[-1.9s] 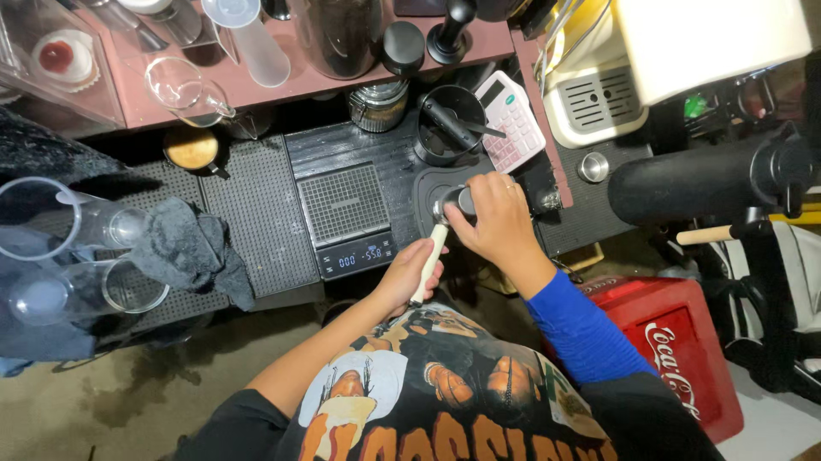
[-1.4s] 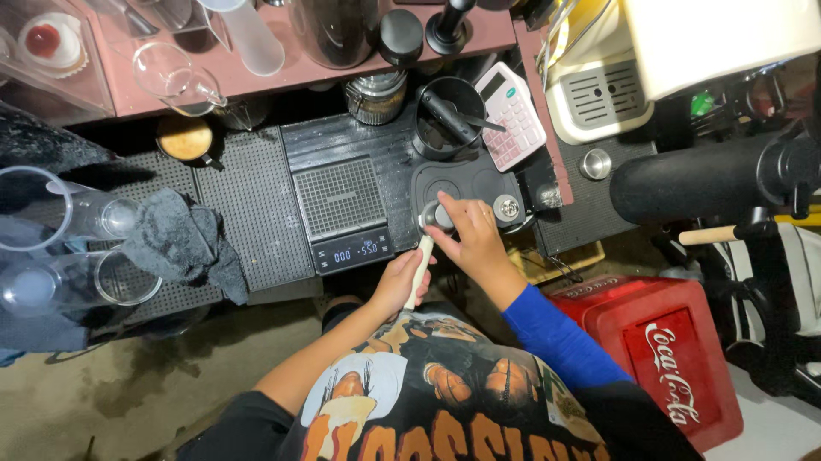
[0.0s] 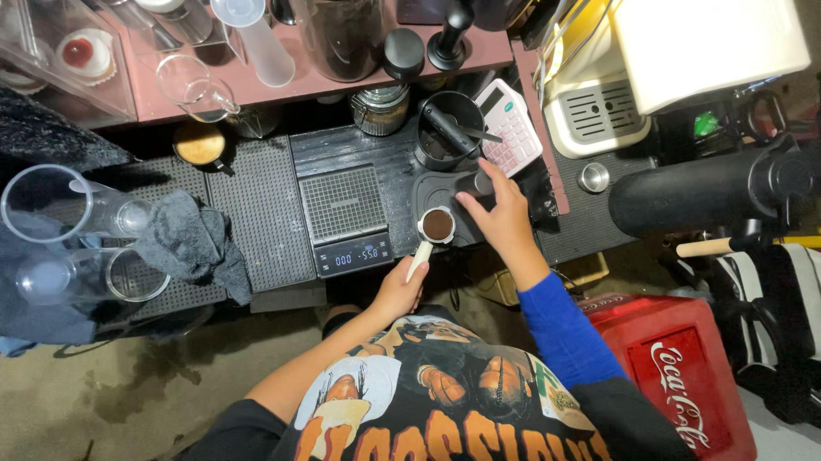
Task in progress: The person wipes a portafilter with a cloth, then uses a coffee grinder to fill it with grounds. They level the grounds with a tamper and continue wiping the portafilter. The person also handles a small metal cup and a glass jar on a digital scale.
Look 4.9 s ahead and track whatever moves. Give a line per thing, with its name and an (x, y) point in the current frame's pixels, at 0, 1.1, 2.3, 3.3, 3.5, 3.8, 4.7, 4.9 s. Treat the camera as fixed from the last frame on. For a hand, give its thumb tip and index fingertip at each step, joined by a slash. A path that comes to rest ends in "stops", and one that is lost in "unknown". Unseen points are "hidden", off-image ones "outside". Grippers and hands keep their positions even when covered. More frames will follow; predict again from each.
round black coffee leveler: (403, 50) (403, 49) (444, 224) (440, 222) (429, 217) (425, 211) (420, 188) (387, 176)
left hand: (426, 265)/(422, 276) (410, 258)/(413, 267) (423, 268)/(420, 272) (424, 269)/(422, 275) (422, 265)/(420, 272) (417, 260)/(415, 269) (417, 273)/(414, 283) (422, 275)/(420, 283)
right hand: (460, 197)/(482, 162) (416, 89)/(423, 46) (426, 239)/(445, 198) (423, 234)/(432, 178) (424, 241)/(409, 167) (419, 237)/(404, 163) (425, 213)/(414, 178) (394, 197)/(379, 166)

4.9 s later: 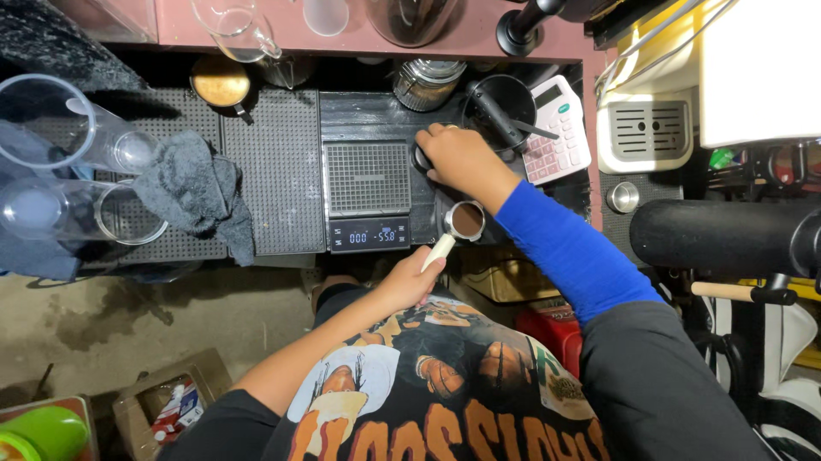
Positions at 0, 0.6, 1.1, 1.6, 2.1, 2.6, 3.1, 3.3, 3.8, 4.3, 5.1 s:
portafilter with cream handle: (452, 236) (447, 240) (447, 243) (447, 243) (444, 243) (453, 255) (448, 247) stops
black handled tamper: (526, 24) (491, 143) (468, 226) (465, 225) (457, 226) (463, 232) (461, 227) (463, 225) stops

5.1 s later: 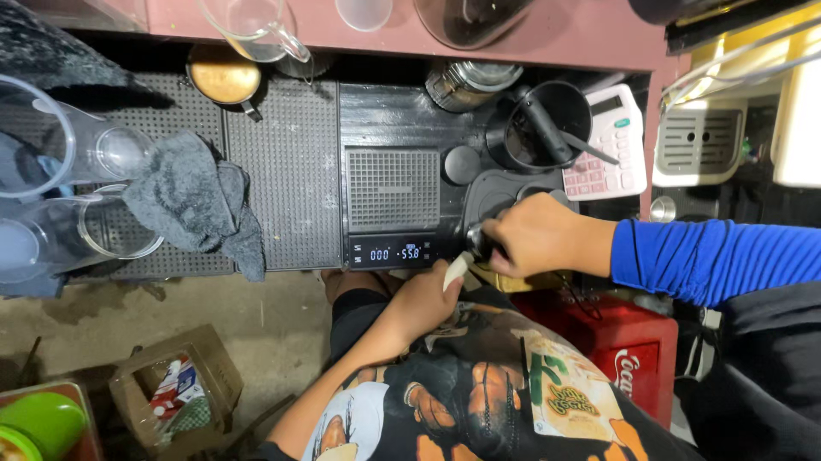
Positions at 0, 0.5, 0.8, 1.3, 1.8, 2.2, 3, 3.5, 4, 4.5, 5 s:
portafilter with cream handle: (466, 259) (457, 250) (464, 243) (459, 240) (451, 247) (457, 247) (495, 271) (520, 270) (520, 270) (520, 270) (486, 256)
black handled tamper: (482, 239) (483, 232) (484, 251) (487, 236) (478, 239) (595, 4) (621, 7) stops
round metal puck screen: hidden hidden hidden hidden hidden (557, 242) (565, 246) (569, 289) (519, 273) (519, 287) (511, 239)
left hand: (458, 279)/(445, 276) (454, 278)/(442, 273) (458, 272)/(446, 267) (454, 270)/(441, 266) (450, 279)/(437, 277) (457, 281)/(443, 279) (497, 335)/(480, 291) (594, 330)/(601, 281) (528, 291)/(524, 255) (501, 299)/(501, 257) (448, 303)/(435, 296)
right hand: (498, 258)/(505, 237) (476, 259)/(510, 233) (498, 296)/(494, 269) (490, 286)/(513, 243) (494, 271)/(514, 240) (636, 15)/outside (575, 250)/(578, 250) (578, 279)/(567, 282) (572, 253)/(588, 240) (532, 319)/(548, 283) (506, 262)/(527, 229)

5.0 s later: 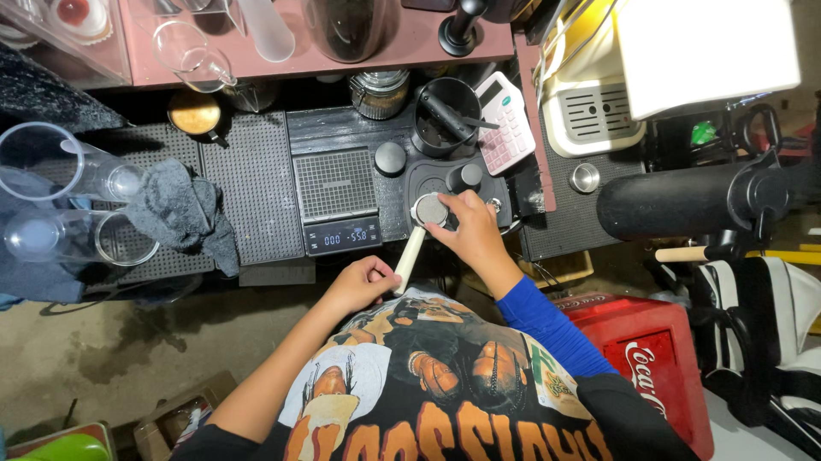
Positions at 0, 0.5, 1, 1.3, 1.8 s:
portafilter with cream handle: (419, 233) (416, 226) (542, 234) (635, 189) hidden
round metal puck screen: (431, 210) (425, 205) (563, 212) (658, 173) hidden
left hand: (397, 282)/(388, 281) (412, 278)/(404, 280) (474, 289)/(468, 282) (609, 188)/(602, 186) (802, 110)/(819, 55)
right hand: (429, 229)/(440, 198) (432, 249)/(444, 236) (520, 257)/(501, 246) (611, 197)/(600, 183) (608, 126)/(614, 106)

